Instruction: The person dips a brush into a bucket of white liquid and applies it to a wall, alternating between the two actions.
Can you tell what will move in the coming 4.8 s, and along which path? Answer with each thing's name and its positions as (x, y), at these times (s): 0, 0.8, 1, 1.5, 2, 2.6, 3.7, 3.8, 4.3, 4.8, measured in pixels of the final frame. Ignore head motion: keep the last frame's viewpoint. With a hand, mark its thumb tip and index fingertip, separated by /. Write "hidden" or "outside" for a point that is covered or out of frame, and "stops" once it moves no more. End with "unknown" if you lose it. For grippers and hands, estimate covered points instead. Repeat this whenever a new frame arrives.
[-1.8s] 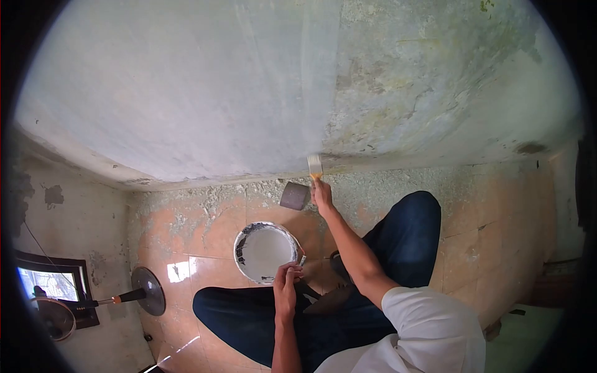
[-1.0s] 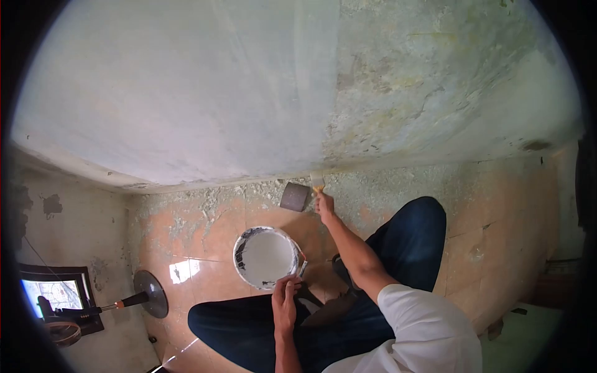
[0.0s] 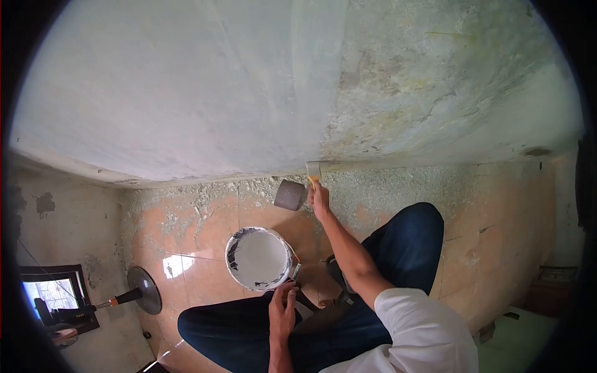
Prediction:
paintbrush with yellow and red handle: (313, 178) (304, 163) (306, 154) (315, 179) (312, 189) (315, 171) (290, 145) (298, 148) (308, 168) (284, 110)
left hand: (292, 290)/(294, 284) (296, 300)/(297, 292) (296, 300)/(297, 293) (295, 294)/(296, 287) (298, 296)/(299, 289) (299, 295)/(299, 288) (300, 298)/(300, 290) (301, 299)/(301, 291) (300, 296)/(300, 289) (298, 302)/(299, 293)
right hand: (315, 179)/(306, 186) (304, 168)/(294, 179) (307, 160)/(297, 173) (317, 180)/(311, 191) (309, 187)/(308, 197) (315, 173)/(306, 181) (291, 156)/(273, 166) (299, 155)/(285, 167) (308, 168)/(301, 177) (274, 109)/(266, 117)

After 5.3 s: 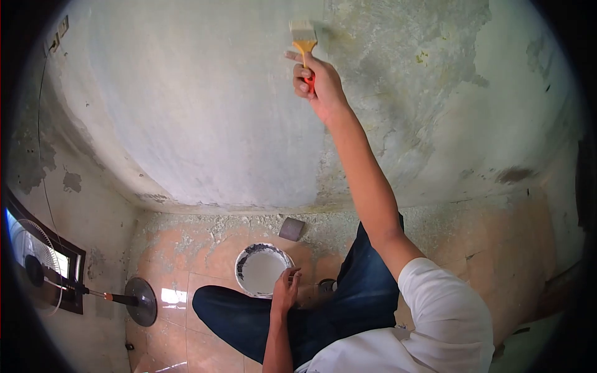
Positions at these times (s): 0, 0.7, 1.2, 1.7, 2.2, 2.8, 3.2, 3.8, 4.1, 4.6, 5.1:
paintbrush with yellow and red handle: (305, 48) (319, 218) (277, 253) (268, 261) (267, 264) (273, 253) (273, 257) (271, 265) (266, 260) (279, 258) (276, 257)
left hand: (298, 273)/(298, 269) (301, 276)/(301, 272) (290, 279)/(289, 275) (239, 283)/(242, 278) (236, 280)/(239, 276) (233, 287)/(237, 281) (232, 295)/(238, 288) (229, 290)/(236, 284) (231, 286)/(237, 280) (234, 289)/(238, 283) (236, 291)/(240, 285)
right hand: (306, 53)/(287, 58) (315, 224)/(315, 228) (282, 253)/(283, 255) (264, 257)/(269, 261) (264, 259)/(270, 263) (281, 237)/(280, 251) (281, 243)/(279, 254) (268, 263)/(271, 264) (265, 256)/(267, 259) (290, 242)/(288, 251) (288, 248)/(287, 254)

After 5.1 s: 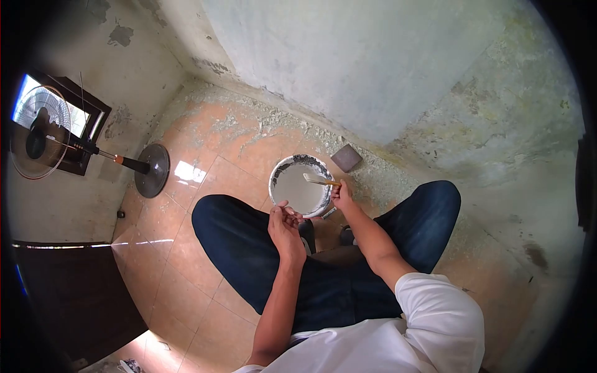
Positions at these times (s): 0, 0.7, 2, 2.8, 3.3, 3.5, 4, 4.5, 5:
paintbrush with yellow and red handle: (324, 181) (328, 192) hidden hidden hidden hidden hidden hidden hidden
left hand: (277, 208)/(286, 202) (277, 207)/(287, 201) (320, 193)/(325, 192) (341, 199)/(345, 199) (354, 192)/(358, 192) (354, 191)/(359, 192) (357, 196)/(361, 197) (344, 194)/(347, 194) (343, 195)/(346, 196)

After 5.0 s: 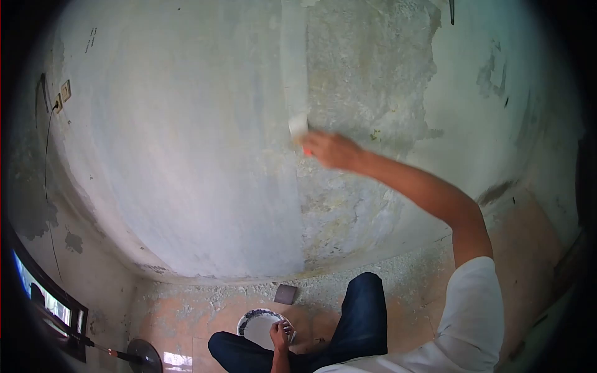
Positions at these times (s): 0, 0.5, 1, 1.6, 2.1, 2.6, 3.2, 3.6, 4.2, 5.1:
paintbrush with yellow and red handle: (301, 137) (294, 72) outside (300, 151) (290, 122) (285, 55) (289, 112) (299, 153) (298, 180) (302, 207)
right hand: (306, 150)/(303, 143) outside outside (304, 150)/(303, 150) (297, 135)/(287, 124) (289, 73)/(288, 65) (294, 131)/(294, 126) (301, 163)/(298, 160) (305, 190)/(301, 189) (308, 218)/(303, 217)

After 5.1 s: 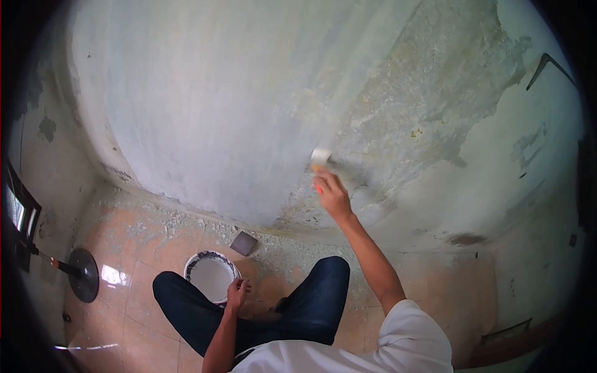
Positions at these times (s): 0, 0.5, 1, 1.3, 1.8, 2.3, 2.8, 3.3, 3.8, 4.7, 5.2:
paintbrush with yellow and red handle: (318, 169) (326, 156) (343, 134) (310, 183) (300, 204) (300, 191) (314, 173) (295, 235) (294, 232) (304, 194) (314, 188)
left hand: (244, 280)/(247, 279) (246, 280)/(249, 279) (247, 279)/(249, 278) (247, 279)/(250, 279) (246, 280)/(248, 278) (245, 281)/(248, 279) (245, 283)/(247, 280) (248, 285)/(250, 283) (253, 289)/(255, 287) stops
right hand: (319, 183)/(316, 180) (324, 177)/(320, 174) (339, 155)/(339, 151) (314, 192)/(309, 185) (306, 208)/(303, 204) (302, 201)/(299, 198) (309, 189)/(310, 183) (300, 230)/(302, 230) (296, 236)/(292, 233) (303, 199)/(296, 206) (312, 194)/(307, 202)

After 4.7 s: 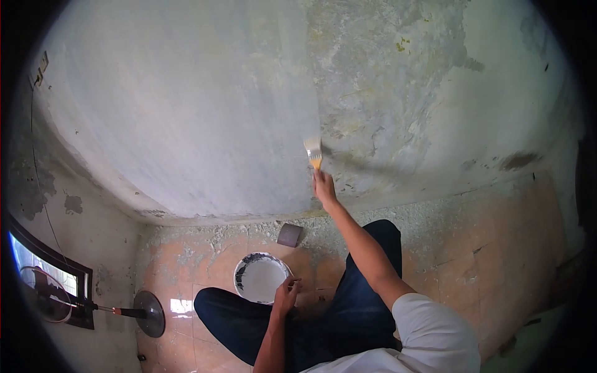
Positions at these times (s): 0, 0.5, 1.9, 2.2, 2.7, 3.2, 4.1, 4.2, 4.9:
paintbrush with yellow and red handle: (316, 162) (316, 152) (262, 276) (259, 271) (273, 271) (275, 276) (276, 283) (272, 279) (276, 286)
left hand: (298, 281)/(299, 278) (295, 282)/(297, 279) (267, 285)/(266, 280) (262, 283)/(263, 278) (265, 287)/(266, 283) (271, 320)/(265, 320) (258, 300)/(258, 300) (256, 298)/(256, 297) (248, 288)/(249, 286)
right hand: (316, 168)/(313, 178) (317, 158)/(314, 169) (259, 276)/(264, 274) (258, 268)/(264, 268) (278, 266)/(279, 270) (279, 269)/(280, 272) (279, 279)/(280, 277) (277, 277)/(277, 275) (279, 281)/(280, 280)

